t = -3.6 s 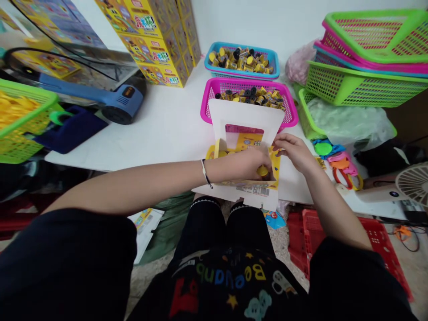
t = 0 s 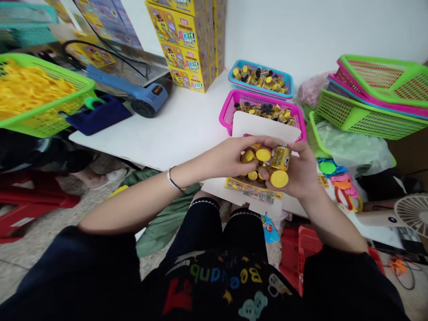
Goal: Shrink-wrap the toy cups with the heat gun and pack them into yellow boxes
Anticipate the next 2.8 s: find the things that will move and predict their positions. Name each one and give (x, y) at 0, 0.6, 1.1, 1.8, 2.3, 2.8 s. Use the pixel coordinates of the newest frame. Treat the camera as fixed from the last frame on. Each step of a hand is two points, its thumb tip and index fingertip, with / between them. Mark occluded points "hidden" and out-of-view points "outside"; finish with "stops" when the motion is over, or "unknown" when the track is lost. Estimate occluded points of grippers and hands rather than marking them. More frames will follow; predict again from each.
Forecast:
bunch of yellow and black toy cups: (271, 163) (277, 165) (334, 193) (321, 185) (303, 158) (252, 171)
left hand: (260, 165)/(278, 145) (266, 151)/(272, 139) (264, 184)/(262, 186) (254, 182)/(272, 180) (261, 178)/(265, 169) (239, 177)/(244, 174)
right hand: (288, 143)/(261, 145) (290, 152)/(272, 132) (355, 175)/(330, 164) (334, 163)/(313, 166) (285, 166)/(298, 148) (249, 180)/(248, 170)

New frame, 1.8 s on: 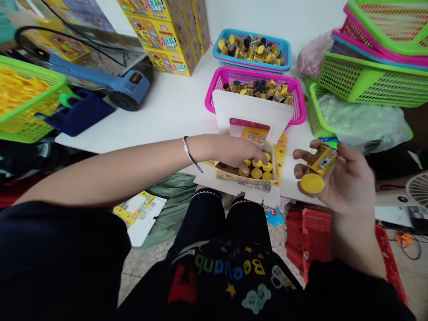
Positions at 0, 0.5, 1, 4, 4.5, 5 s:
bunch of yellow and black toy cups: (318, 169) (294, 140) (244, 159) hidden hidden hidden
bunch of yellow and black toy cups: hidden hidden hidden hidden (303, 131) (262, 152)
left hand: (246, 171)/(266, 167) (247, 166)/(253, 156) (231, 167)/(236, 162) (213, 104)/(221, 106) (180, 93)/(191, 91) (229, 145)/(235, 150)
right hand: (333, 142)/(309, 148) (272, 151)/(289, 128) (239, 170)/(238, 158) unknown

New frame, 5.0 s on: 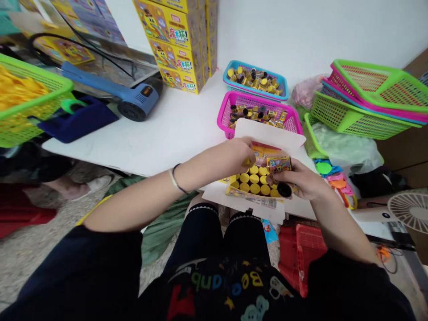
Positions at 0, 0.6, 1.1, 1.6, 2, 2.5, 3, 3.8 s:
left hand: (245, 164)/(251, 168) (268, 180)/(280, 161) (248, 167)/(255, 164) (264, 173)/(276, 167) (262, 170)/(268, 159) (266, 170)/(261, 157) (264, 158)/(271, 159) (264, 170)/(270, 166)
right hand: (271, 178)/(266, 167) (267, 181)/(262, 173) (264, 171)/(265, 160) (263, 172)/(258, 166) (281, 149)/(275, 160) (279, 167)/(272, 158) (278, 176)/(275, 164) (273, 175)/(274, 169)

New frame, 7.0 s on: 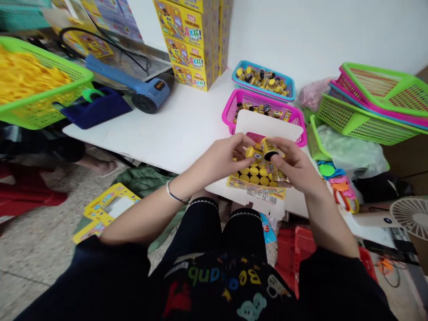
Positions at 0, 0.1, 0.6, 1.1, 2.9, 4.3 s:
bunch of yellow and black toy cups: (262, 152) (260, 152) (252, 161) (260, 163) hidden hidden
bunch of yellow and black toy cups: hidden hidden hidden hidden (281, 113) (281, 169)
left hand: (253, 160)/(254, 149) (248, 160)/(251, 151) (241, 160)/(242, 158) (248, 166)/(250, 164) (212, 158)/(216, 158) (281, 187)/(285, 156)
right hand: (271, 157)/(264, 143) (265, 162)/(261, 144) (248, 172)/(248, 160) (259, 174)/(255, 166) (271, 116)/(276, 113) (285, 162)/(284, 153)

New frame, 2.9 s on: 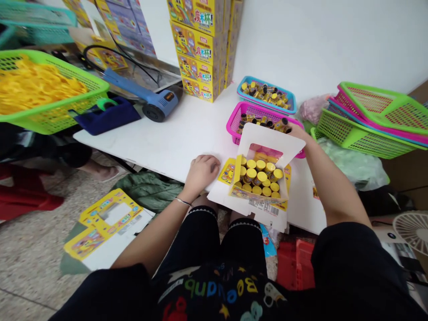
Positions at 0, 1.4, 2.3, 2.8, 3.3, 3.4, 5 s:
bunch of yellow and black toy cups: (284, 126) (286, 180) (328, 198) (323, 213) (291, 184) (285, 183) hidden
left hand: (216, 167)/(220, 166) (285, 198)/(290, 168) (269, 188)/(284, 191) (274, 178)/(280, 177) (285, 195)/(289, 180) (278, 196)/(283, 184) (232, 200)/(229, 162)
right hand: (275, 128)/(279, 125) (290, 173)/(289, 165) (330, 182)/(332, 180) (325, 196)/(325, 194) unknown

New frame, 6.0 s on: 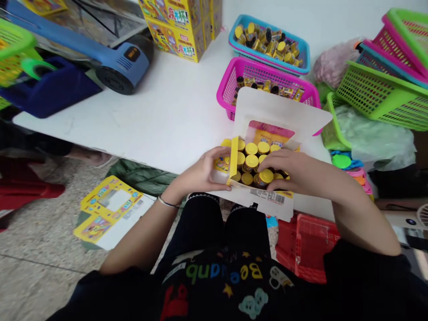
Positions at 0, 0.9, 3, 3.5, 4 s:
yellow display box with window lid: (263, 160) (266, 161) (267, 164) (263, 162) (259, 170)
left hand: (229, 189)/(226, 149) (229, 190)/(230, 150) (239, 195)/(234, 140) (230, 185)/(236, 151) (226, 187)/(228, 166)
right hand: (265, 193)/(259, 180) (286, 98)/(290, 94) (326, 93)/(330, 77) (284, 199)/(286, 166) (277, 199)/(289, 182)

